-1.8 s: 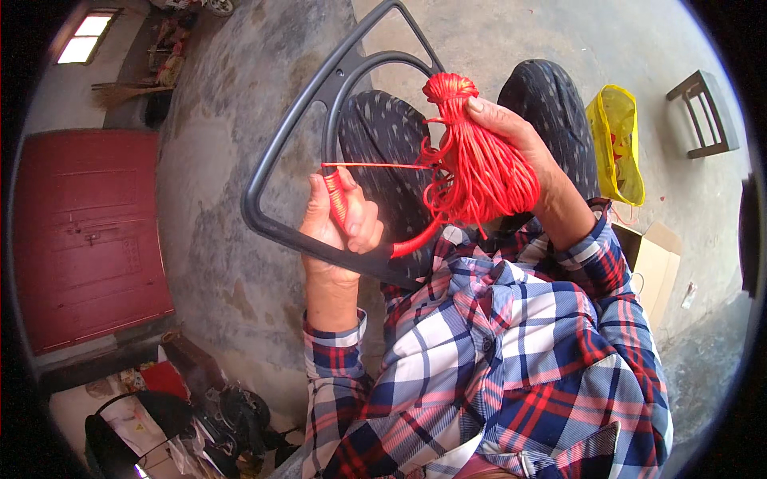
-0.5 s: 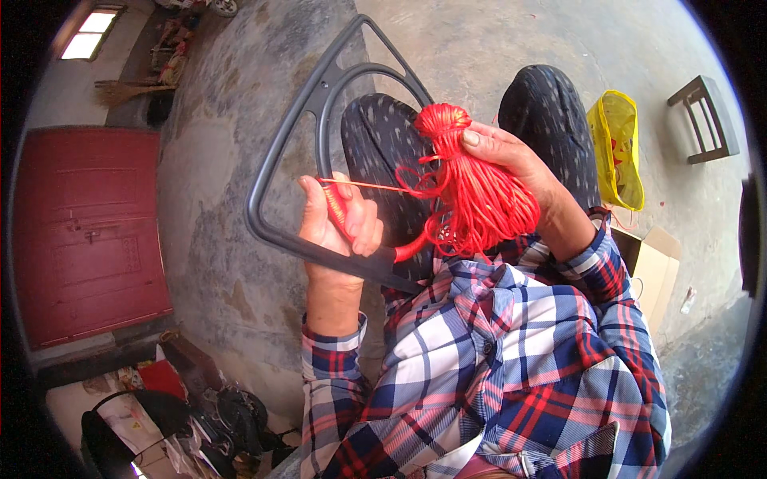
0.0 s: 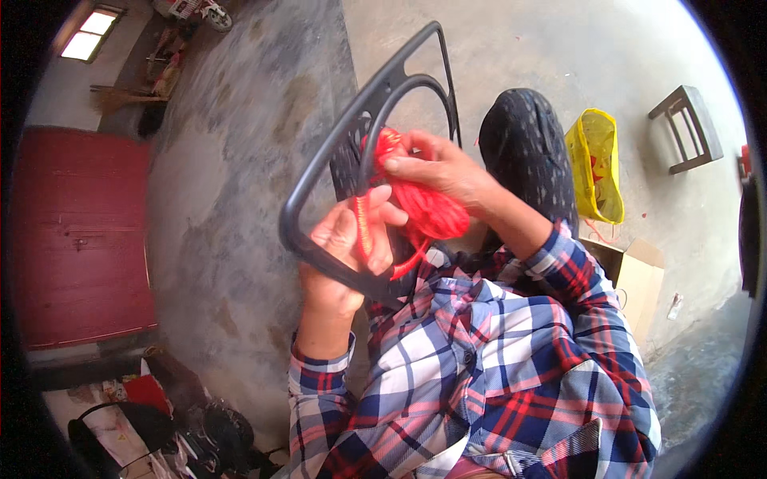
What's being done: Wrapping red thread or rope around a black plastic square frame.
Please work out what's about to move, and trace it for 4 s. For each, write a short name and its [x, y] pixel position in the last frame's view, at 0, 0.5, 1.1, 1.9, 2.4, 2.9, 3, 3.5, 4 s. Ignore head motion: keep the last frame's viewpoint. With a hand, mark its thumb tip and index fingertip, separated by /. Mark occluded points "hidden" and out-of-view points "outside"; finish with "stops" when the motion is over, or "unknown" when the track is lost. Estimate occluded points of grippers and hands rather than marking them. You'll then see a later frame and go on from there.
black plastic square frame: [381, 162] [456, 177] [377, 170] [347, 181] [412, 163] [357, 175] [353, 177] [347, 185] [348, 194]
bundle of red thread: [417, 194] [393, 209] [329, 190] [449, 207] [336, 187] [308, 196] [301, 202] [399, 114] [538, 106]
left hand: [337, 206]/[381, 186] [290, 198]/[391, 156] [328, 211]/[362, 173] [298, 216]/[335, 205] [296, 204]/[386, 191] [320, 220]/[343, 186] [327, 218]/[338, 187] [279, 245]/[321, 185] [293, 235]/[313, 214]
right hand: [388, 161]/[394, 161] [401, 171]/[363, 195] [394, 234]/[375, 154] [429, 202]/[438, 180] [345, 166]/[333, 175] [391, 196]/[366, 150] [377, 217]/[355, 160] [482, 49]/[438, 51] [532, 49]/[493, 50]

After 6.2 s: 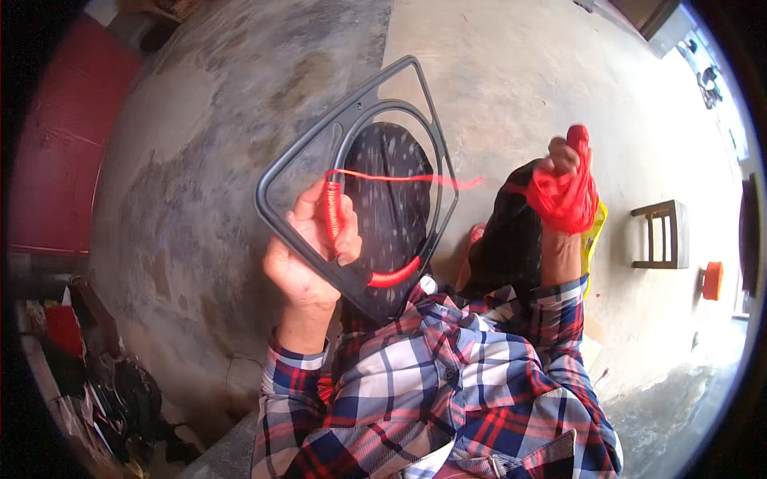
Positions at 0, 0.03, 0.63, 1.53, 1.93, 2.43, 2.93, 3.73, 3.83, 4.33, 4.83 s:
black plastic square frame: [369, 189] [363, 193] [362, 191] [408, 184] [407, 182] [361, 192] [404, 176] [404, 181] [409, 177] [364, 186] [368, 183]
bundle of red thread: [566, 188] [560, 192] [468, 255] [377, 185] [381, 185] [542, 204] [427, 198] [355, 192] [361, 191] [538, 198] [454, 244]
left hand: [276, 217]/[324, 177] [274, 215]/[319, 179] [316, 205]/[350, 182] [356, 224]/[389, 183] [333, 215]/[377, 178] [283, 212]/[316, 176] [361, 206]/[376, 169] [354, 214]/[378, 181] [354, 213]/[381, 170] [282, 202]/[319, 172] [312, 205]/[341, 173]
right hand: [575, 144]/[562, 143] [576, 149]/[568, 155] [444, 231]/[459, 217] [435, 205]/[421, 156] [434, 229]/[435, 171] [575, 157]/[555, 157] [423, 156]/[408, 154] [419, 230]/[401, 172] [431, 211]/[417, 161] [571, 152]/[548, 157] [435, 207]/[444, 207]

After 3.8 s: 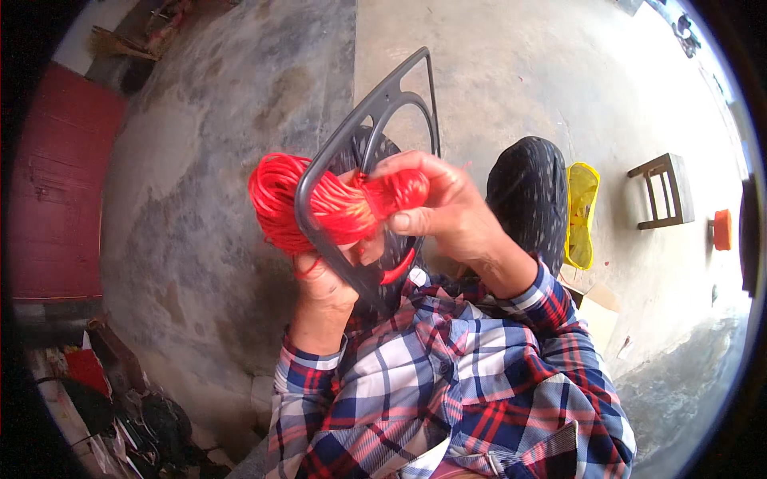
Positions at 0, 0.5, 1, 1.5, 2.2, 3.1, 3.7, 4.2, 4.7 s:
black plastic square frame: [378, 180] [340, 194] [341, 191] [455, 202] [362, 185] [449, 194] [376, 177] [352, 187] [348, 193]
bundle of red thread: [330, 201] [521, 179] [444, 237] [392, 248] [513, 143] [395, 240] [324, 213] [479, 188] [485, 193]
left hand: [326, 223]/[353, 177] [266, 220]/[296, 188] [291, 220]/[315, 185] [336, 225]/[394, 208] [295, 232]/[331, 173] [356, 214]/[404, 202] [324, 218]/[357, 189] [279, 201]/[314, 183] [291, 200]/[318, 226]
right hand: [397, 210]/[381, 164] [548, 126]/[523, 136] [418, 203]/[430, 201] [373, 211]/[339, 207] [558, 92]/[505, 72] [373, 211]/[358, 217] [383, 225]/[381, 161] [516, 139]/[485, 134] [535, 138]/[492, 141]

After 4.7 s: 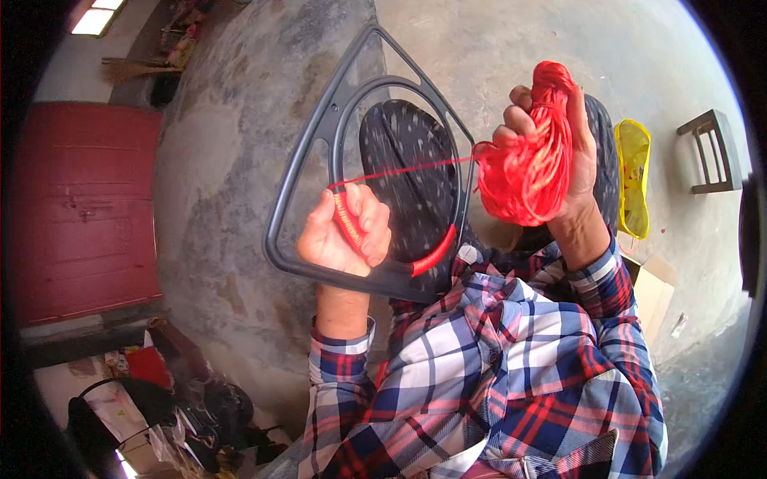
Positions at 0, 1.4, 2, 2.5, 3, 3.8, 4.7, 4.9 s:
black plastic square frame: [379, 170] [530, 192] [400, 153] [384, 165] [402, 154] [393, 160] [396, 162] [377, 169]
bundle of red thread: [531, 156] [445, 258] [375, 192] [552, 137] [442, 176] [340, 192] [550, 67] [602, 131]
left hand: [318, 185]/[350, 209] [412, 199]/[490, 204] [335, 258]/[358, 167] [348, 204]/[348, 165] [362, 205]/[386, 162] [387, 198]/[392, 171] [360, 212]/[354, 173] [329, 207]/[322, 179]
right hand: [578, 89]/[530, 95] [415, 248]/[407, 240] [442, 225]/[424, 162] [574, 85]/[530, 86] [408, 148]/[416, 133] [442, 217]/[409, 143] [608, 50]/[565, 24] [596, 79]/[581, 73]

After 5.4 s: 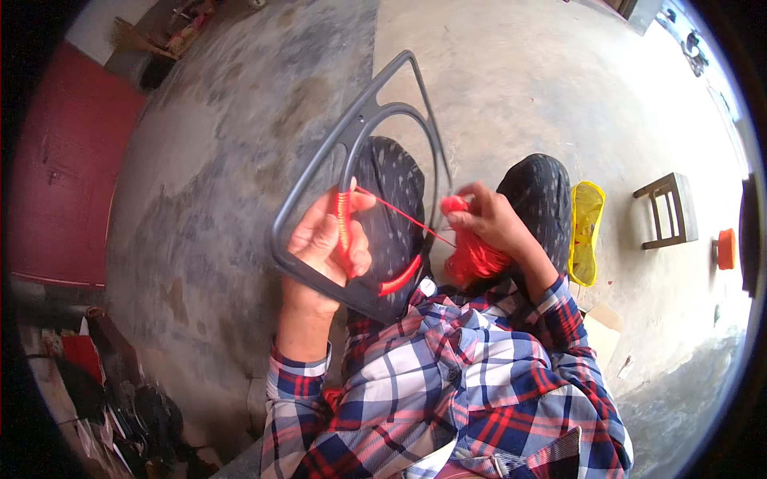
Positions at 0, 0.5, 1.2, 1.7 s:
black plastic square frame: [372, 189] [487, 210] [395, 188] [346, 200]
bundle of red thread: [472, 245] [429, 253] [440, 179] [546, 193]
left hand: [327, 212]/[356, 184] [362, 194]/[442, 202] [322, 236]/[368, 174] [277, 221]/[296, 190]
right hand: [452, 215]/[464, 203] [406, 213]/[384, 213] [521, 158]/[489, 117] [566, 161]/[548, 160]

